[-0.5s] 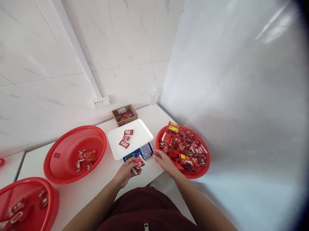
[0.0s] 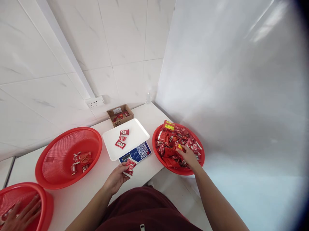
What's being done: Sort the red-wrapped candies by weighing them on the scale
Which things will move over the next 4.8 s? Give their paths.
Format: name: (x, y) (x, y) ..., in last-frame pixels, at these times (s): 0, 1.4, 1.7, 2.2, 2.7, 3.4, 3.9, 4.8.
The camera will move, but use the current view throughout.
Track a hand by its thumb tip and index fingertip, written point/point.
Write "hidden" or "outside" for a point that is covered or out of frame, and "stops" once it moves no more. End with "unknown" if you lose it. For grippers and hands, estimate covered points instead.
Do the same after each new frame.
red and white candy packet: (130, 167) (119, 175) (114, 178) (119, 177) (119, 183) (122, 182) stops
red packet with yellow label: (180, 148) (142, 144) (159, 156) (159, 157) (159, 157) (172, 151) (177, 154) (177, 154)
left hand: (130, 166)/(129, 165) (121, 178)/(121, 170) (117, 175)/(117, 173) (120, 169)/(121, 172) (123, 174)/(121, 178) (126, 174)/(125, 177) stops
right hand: (176, 149)/(179, 145) (140, 139)/(139, 139) (155, 151)/(156, 151) (157, 153)/(157, 153) (157, 153)/(158, 154) (174, 146)/(171, 150) (181, 146)/(179, 145) (188, 146)/(185, 147)

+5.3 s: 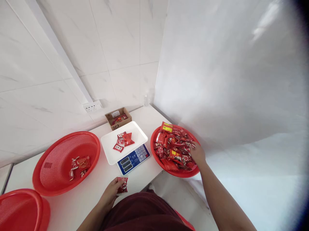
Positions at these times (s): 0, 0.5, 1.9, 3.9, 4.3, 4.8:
red plastic colander: (67, 163) (67, 163) (67, 163) hidden outside outside
red plastic colander: (20, 212) (20, 212) (20, 212) hidden (30, 169) (75, 164)
red and white candy packet: (122, 185) (124, 185) (112, 146) stops
left hand: (126, 177)/(125, 181) (126, 177)/(124, 181) (110, 164)/(109, 164) unknown
right hand: (189, 145)/(189, 142) (186, 150)/(188, 146) (155, 160)/(153, 154) stops

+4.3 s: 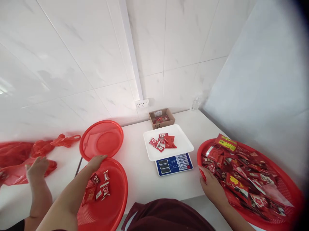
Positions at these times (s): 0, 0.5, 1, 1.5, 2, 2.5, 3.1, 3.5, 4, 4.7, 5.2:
red plastic colander: (100, 196) (81, 192) (77, 190) (73, 186) stops
red plastic colander: (102, 140) (124, 147) (124, 147) (125, 147) (124, 142) stops
red and white candy packet: (154, 142) (154, 142) (154, 142) (154, 142) (154, 142) (156, 144) (141, 140) (129, 137) stops
red packet with yellow patch: (170, 142) (170, 142) (170, 142) (170, 142) (170, 142) (170, 142) (170, 142) (170, 142) (173, 142) (143, 142) (126, 153)
left hand: (99, 163)/(108, 156) (98, 158)/(103, 150) unknown
right hand: (202, 176)/(198, 166) (202, 176)/(198, 167) (202, 175)/(198, 166) (201, 175)/(198, 166) (201, 175)/(198, 166) (201, 175)/(198, 167) (201, 175)/(198, 167) (201, 175)/(197, 166) (202, 177)/(198, 168) (201, 176)/(198, 167) (217, 168)/(215, 161)

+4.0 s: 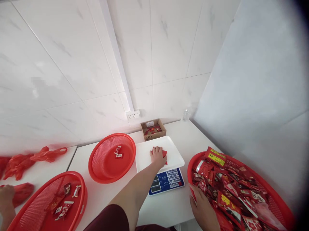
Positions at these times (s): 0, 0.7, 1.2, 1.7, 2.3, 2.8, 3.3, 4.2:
red packet with yellow patch: (164, 155) (133, 157) (115, 169) stops
plain red packet: hidden hidden hidden hidden hidden hidden (172, 195) (166, 160)
dark red candy: hidden hidden hidden hidden hidden hidden (161, 178) (155, 157)
left hand: (166, 156)/(162, 148) (135, 155)/(132, 148) (125, 171)/(124, 169) (136, 173)/(136, 168) (140, 177)/(140, 173) (152, 180)/(152, 175) (165, 172)/(164, 171) (150, 190)/(149, 191)
right hand: (193, 196)/(189, 185) (192, 195)/(189, 184) (207, 187)/(205, 178) (230, 189)/(229, 181) (225, 182)/(228, 174) (239, 185)/(237, 178) (170, 193)/(169, 189) (167, 176)/(170, 174)

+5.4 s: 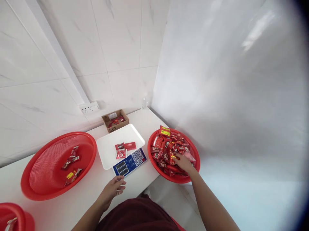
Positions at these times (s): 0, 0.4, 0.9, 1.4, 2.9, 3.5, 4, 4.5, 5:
small red and cream candy: hidden hidden hidden hidden (126, 171) (127, 153) (129, 140) stops
small red candy packet: hidden hidden hidden hidden (129, 174) (132, 159) (131, 153) (124, 154) (140, 165)
left hand: (125, 178)/(124, 179) (124, 178)/(123, 179) (125, 177)/(124, 178) (126, 176)/(125, 178) (126, 172)/(127, 171) (115, 169)/(117, 172) (106, 180)/(108, 183) (108, 179)/(110, 181) (107, 181)/(109, 183)
right hand: (174, 157)/(173, 155) (173, 150)/(177, 143) (177, 149)/(176, 146) (180, 148)/(181, 145) (125, 167)/(126, 167) (128, 155)/(130, 158) (130, 152)/(129, 147) (123, 158)/(121, 154) (137, 168)/(133, 162)

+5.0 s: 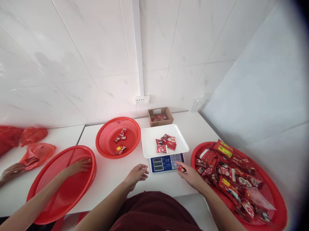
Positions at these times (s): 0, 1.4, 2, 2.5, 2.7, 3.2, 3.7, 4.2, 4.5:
small red candy packet: (182, 169) (164, 179) (162, 179) (161, 177) (161, 178) (161, 178) (154, 178) (153, 177) (163, 180)
small red and white candy: hidden hidden hidden hidden hidden (235, 177) (181, 150) (165, 140) (165, 140)
left hand: (149, 167)/(148, 169) (170, 175)/(166, 179) (167, 173)/(164, 177) (167, 174)/(163, 176) (167, 174)/(164, 176) (166, 173)/(163, 176) (159, 173)/(156, 175) (160, 183)/(156, 177) (172, 195)/(168, 180)
right hand: (178, 170)/(174, 163) (221, 184)/(219, 173) (231, 172)/(234, 169) (241, 178)/(245, 174) (213, 179)/(214, 173) (234, 178)/(234, 174) (181, 150)/(179, 147) (167, 167)/(165, 169) (161, 181)/(164, 193)

